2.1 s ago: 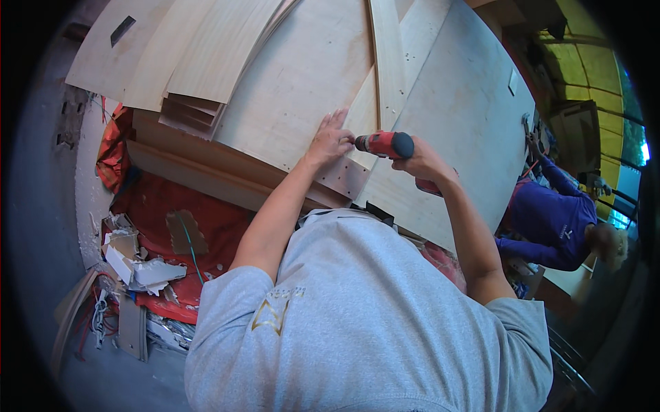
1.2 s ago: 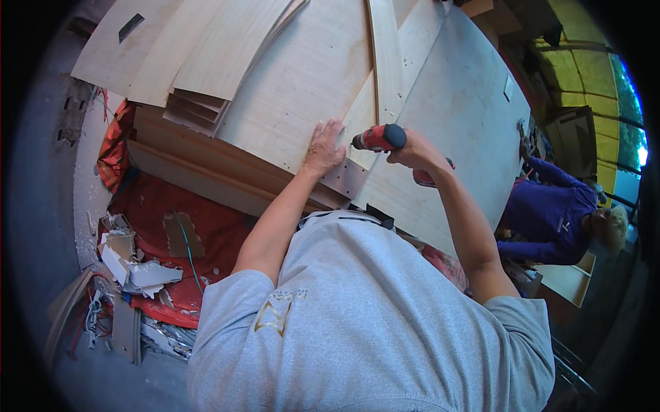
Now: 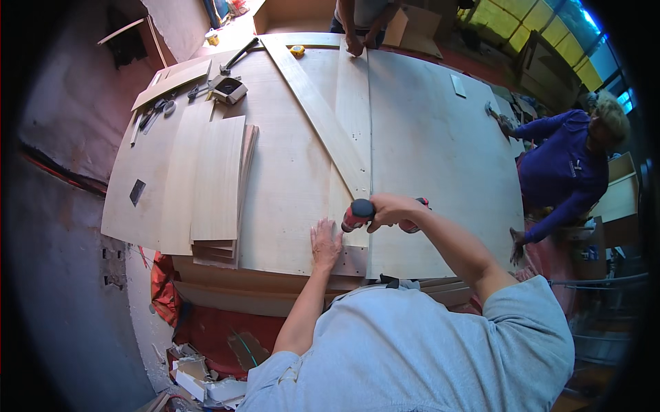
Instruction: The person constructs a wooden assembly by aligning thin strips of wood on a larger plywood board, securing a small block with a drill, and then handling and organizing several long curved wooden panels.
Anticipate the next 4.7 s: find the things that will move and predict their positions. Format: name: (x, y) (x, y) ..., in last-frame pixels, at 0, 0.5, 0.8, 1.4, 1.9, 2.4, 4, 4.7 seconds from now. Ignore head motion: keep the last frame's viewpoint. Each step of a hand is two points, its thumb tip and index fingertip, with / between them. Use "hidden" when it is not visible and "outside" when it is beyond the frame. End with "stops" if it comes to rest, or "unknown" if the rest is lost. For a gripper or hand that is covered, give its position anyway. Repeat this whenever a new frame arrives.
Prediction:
red cordless drill: (361, 212) (421, 98) (412, 76) (404, 76) hidden hidden hidden hidden
left hand: (341, 235)/(332, 221) (341, 240)/(332, 228) (334, 250)/(326, 236) (334, 251)/(324, 236) (339, 237)/(327, 222) (333, 238)/(314, 224) (331, 229)/(312, 218) (331, 220)/(312, 214)
right hand: (373, 232)/(373, 222) (408, 104)/(412, 104) (401, 74)/(406, 76) (397, 91)/(406, 85) (438, 224)/(444, 217) (437, 227)/(443, 219) (434, 217)/(440, 210) (427, 230)/(430, 226)

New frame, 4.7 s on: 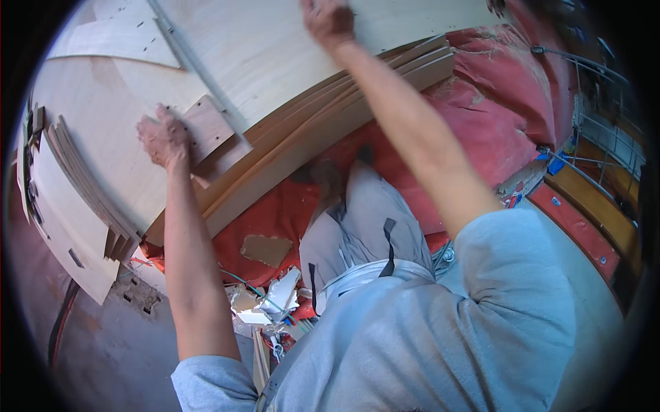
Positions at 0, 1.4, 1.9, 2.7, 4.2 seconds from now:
bundle of long plywood planks: (309, 142) (309, 142) (323, 150) (331, 130) (346, 141)
left hand: (161, 105)/(146, 118) (175, 246)/(167, 240) (302, 154)/(284, 138) (303, 161)/(291, 148) (296, 131)/(285, 120)
right hand: (298, 3)/outside (348, 122)/(343, 107) (367, 133)/(362, 127) (355, 119)/(348, 110) (363, 143)/(359, 138)

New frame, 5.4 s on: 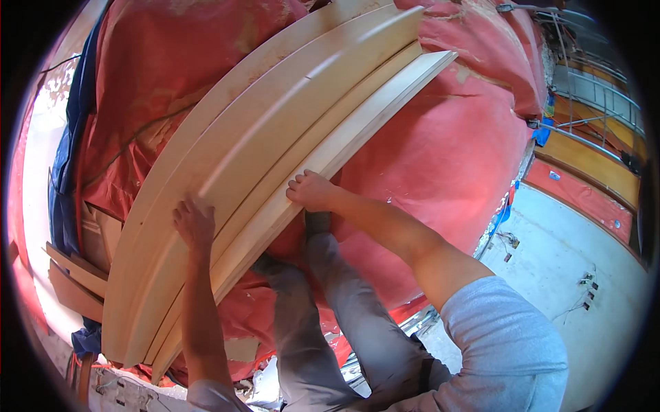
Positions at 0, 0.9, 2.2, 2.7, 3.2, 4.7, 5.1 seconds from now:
bundle of long plywood planks: (294, 180) (291, 202) (241, 250) (285, 202) (283, 263) hidden hidden
left hand: (210, 213)/(190, 196) (230, 255)/(226, 237) (244, 274)/(235, 277) (202, 305)/(205, 298) (211, 335)/(210, 328) outside outside
right hand: (302, 200)/(296, 196) (310, 219)/(306, 210) (303, 198)/(285, 191) (301, 207)/(296, 201) (342, 250)/(325, 239) unknown

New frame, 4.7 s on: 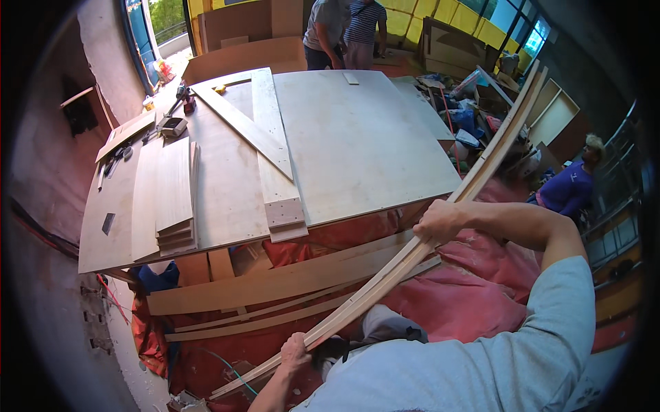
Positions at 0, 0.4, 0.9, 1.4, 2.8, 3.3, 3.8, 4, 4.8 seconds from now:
bundle of long plywood planks: (404, 263) (386, 243) (361, 222) (338, 211) (329, 211) (336, 224) (341, 227) (343, 222) (341, 217)
left hand: (308, 351)/(305, 337) (322, 361)/(312, 349) (349, 371)/(328, 366) (352, 360)/(342, 350) (317, 360)/(330, 364) (331, 375)/(336, 376) (343, 368)/(346, 369) (354, 363)/(355, 363) (357, 328)/(359, 329)
right hand: (439, 242)/(429, 234) (413, 212)/(399, 213) (372, 201)/(358, 210) (328, 187)/(326, 188) (354, 296)/(350, 295) (358, 280)/(354, 280) (366, 275)/(366, 270) (367, 270)/(373, 262) (360, 235)/(375, 224)

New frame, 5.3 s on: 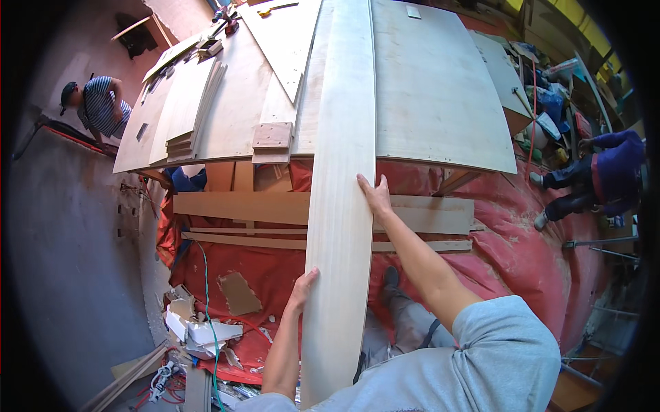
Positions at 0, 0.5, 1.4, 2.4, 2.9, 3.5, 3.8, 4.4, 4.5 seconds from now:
bundle of long plywood planks: (344, 154) (342, 146) (356, 143) (477, 133) (447, 97) stops
long plywood plank: (299, 200) (299, 200) (299, 200) (299, 200) (299, 200) (273, 208) (266, 223) (265, 225) (260, 226)
long plywood plank: (297, 213) (297, 213) (297, 213) (297, 213) (297, 213) (274, 217) (271, 229) stops
left hand: (313, 269)/(323, 274) (306, 333)/(313, 333) (319, 291)/(321, 295) (345, 259)/(338, 262) (346, 255)/(350, 259) (331, 248)/(332, 251) (333, 248)/(336, 250) (330, 245)/(331, 248) (328, 245)/(328, 248)
right hand: (354, 179)/(383, 177) (361, 273)/(366, 270) (369, 232)/(370, 234) (497, 207)/(513, 207) (337, 230)/(344, 221) (328, 210)/(327, 197) (330, 234)/(328, 224) (329, 226)/(329, 218) (329, 230)/(330, 224)

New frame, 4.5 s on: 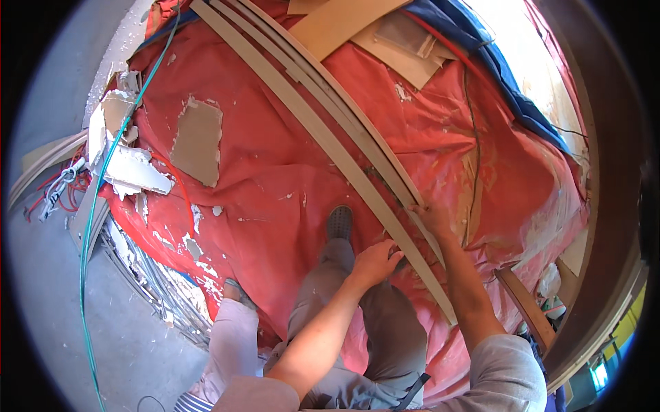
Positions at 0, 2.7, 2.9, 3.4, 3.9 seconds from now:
long plywood plank: (351, 111) (344, 366) (348, 372) hidden hidden
long plywood plank: (342, 118) (363, 203) stops
left hand: (401, 252)/(393, 244) (368, 344)/(372, 354) (378, 359)/(381, 368) (337, 375)/(345, 390) (406, 391)/(401, 407)
right hand: (411, 208)/(419, 199) outside outside outside outside

